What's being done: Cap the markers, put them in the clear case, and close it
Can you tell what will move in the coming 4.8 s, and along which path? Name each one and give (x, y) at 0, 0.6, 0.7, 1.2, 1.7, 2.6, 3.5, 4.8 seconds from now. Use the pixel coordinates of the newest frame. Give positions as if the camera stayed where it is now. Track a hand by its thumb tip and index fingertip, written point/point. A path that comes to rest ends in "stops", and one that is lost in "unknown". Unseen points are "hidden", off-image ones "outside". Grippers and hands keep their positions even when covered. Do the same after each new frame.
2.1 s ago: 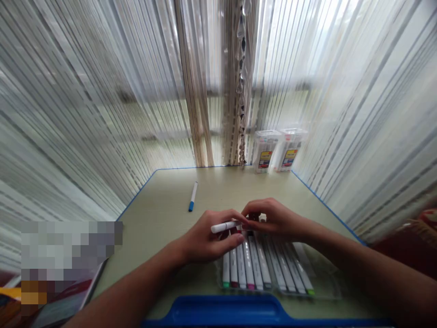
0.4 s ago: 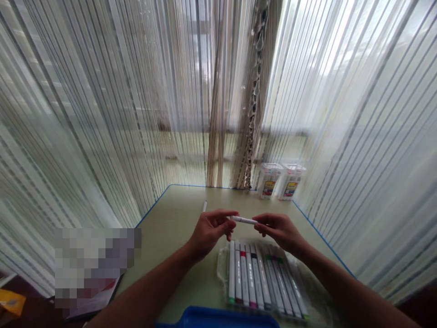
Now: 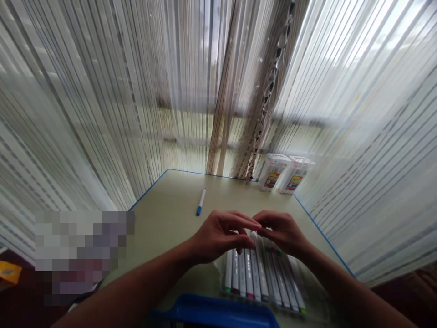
white marker with dark end: (254, 231) (258, 237) (258, 237) (243, 208) (251, 220) (252, 221) (251, 214) hidden
left hand: (255, 246)/(262, 229) (257, 250)/(263, 230) (257, 250)/(263, 231) (231, 203)/(233, 202) (239, 224)/(238, 218) (242, 224)/(239, 220) (238, 213)/(237, 205) (286, 321)/(290, 318)
right hand: (254, 232)/(251, 227) (255, 233)/(253, 230) (255, 233)/(253, 231) (255, 221)/(253, 215) (270, 227)/(264, 219) (271, 227)/(266, 222) (268, 226)/(263, 223) (297, 279)/(289, 269)

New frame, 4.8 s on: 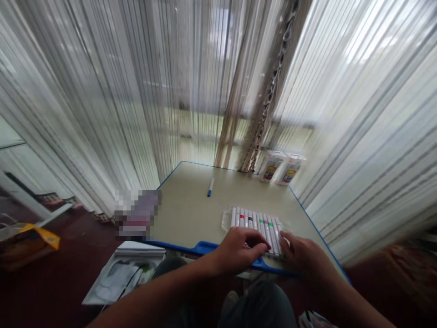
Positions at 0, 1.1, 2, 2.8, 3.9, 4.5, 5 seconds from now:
white marker with blue cap: (211, 187) (211, 187) (210, 185) (249, 187) (250, 187) stops
left hand: (268, 249)/(271, 250) (289, 260)/(290, 258) (209, 188)/(206, 186) (245, 189)/(244, 189) (240, 186)/(247, 183) (244, 188)/(249, 187) (245, 190)/(246, 189)
right hand: (282, 240)/(278, 237) (280, 220)/(275, 218) (261, 184)/(258, 184) (261, 184)/(257, 190) (263, 184)/(260, 188) stops

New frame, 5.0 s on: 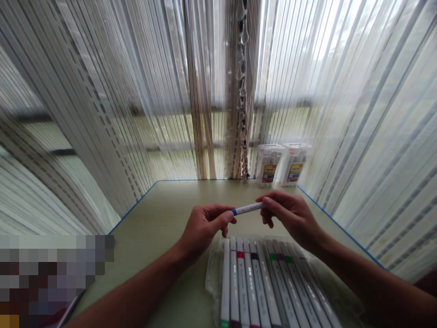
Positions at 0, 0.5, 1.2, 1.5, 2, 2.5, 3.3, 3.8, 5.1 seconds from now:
white marker with blue cap: (247, 209) (243, 214) (251, 220) (247, 213) (239, 204) (248, 203) (249, 205) (246, 218) (238, 206)
left hand: (235, 214)/(238, 210) (238, 216)/(234, 217) (243, 222)/(249, 216) (232, 208)/(238, 208) (218, 199)/(228, 199) (229, 211)/(240, 200) (233, 211)/(239, 206) (240, 219)/(240, 219) (222, 199)/(224, 202)
right hand: (265, 200)/(260, 205) (255, 213)/(252, 214) (248, 224)/(251, 224) (252, 215)/(247, 213) (264, 203)/(252, 200) (269, 195)/(262, 197) (270, 196)/(263, 196) (253, 220)/(252, 220) (258, 214)/(249, 204)

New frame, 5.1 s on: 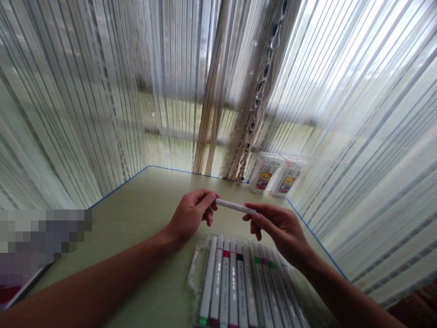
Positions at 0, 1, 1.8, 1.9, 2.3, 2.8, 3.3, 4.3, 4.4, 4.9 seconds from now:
white marker with blue cap: (234, 206) (237, 203) (234, 213) (234, 214) (234, 215) (233, 218) (232, 235) stops
left hand: (219, 196)/(220, 199) (217, 194)/(223, 198) (229, 211)/(225, 213) (230, 212)/(227, 214) (230, 211)/(228, 214) (231, 214)/(230, 219) (237, 236)/(236, 238) stops
right hand: (253, 216)/(245, 206) (261, 204)/(252, 202) (251, 216)/(248, 214) (250, 217)/(247, 215) (251, 216)/(244, 217) (248, 219)/(242, 223) (236, 239)/(237, 247) (237, 238)/(239, 249) (237, 238)/(239, 249) (236, 243)/(234, 247)

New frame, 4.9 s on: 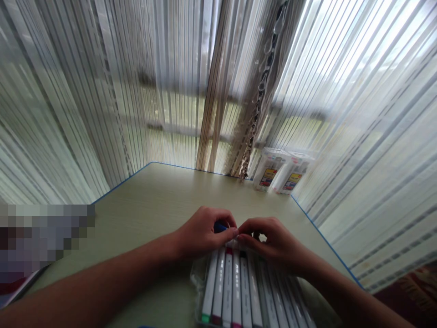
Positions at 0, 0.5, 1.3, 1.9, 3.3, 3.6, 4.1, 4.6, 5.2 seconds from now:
white marker with blue cap: (233, 233) (233, 236) (233, 237) (234, 241) (238, 223) (243, 217) (248, 223) (247, 233) (244, 224)
left hand: (238, 233)/(236, 235) (237, 236)/(236, 237) (237, 238)/(234, 242) (237, 238)/(235, 244) (236, 215)/(235, 218) (230, 204)/(236, 215) (243, 218)/(256, 223) (247, 238)/(259, 220) (233, 220)/(253, 211)
right hand: (239, 240)/(237, 244) (239, 239)/(239, 246) (240, 238)/(241, 249) (241, 252)/(241, 252) (244, 232)/(244, 237) (248, 227)/(247, 229) (249, 231)/(245, 224) (249, 240)/(244, 229) (247, 231)/(243, 224)

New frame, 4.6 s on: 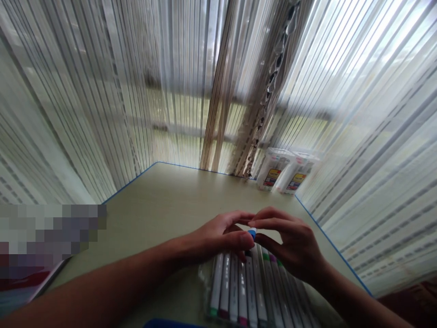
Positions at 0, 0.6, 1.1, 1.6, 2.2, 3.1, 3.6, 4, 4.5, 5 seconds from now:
white marker with blue cap: (253, 233) (249, 224) (246, 206) (248, 206) (254, 223) (252, 207) (255, 207) (257, 208) (258, 211) (254, 212)
left hand: (254, 240)/(263, 221) (240, 222)/(258, 212) (229, 196)/(233, 199) (233, 196)/(233, 202) (252, 226)/(252, 225) (236, 203)/(239, 204) (240, 207)/(246, 204) (243, 217)/(253, 207) (242, 213)/(250, 211) (247, 224)/(248, 213)
right hand: (254, 240)/(250, 229) (252, 231)/(248, 225) (264, 212)/(256, 208) (263, 212)/(259, 209) (250, 229)/(255, 225) (273, 207)/(262, 204) (275, 202)/(266, 201) (274, 200)/(267, 201) (276, 201)/(270, 203) (275, 204)/(269, 206)

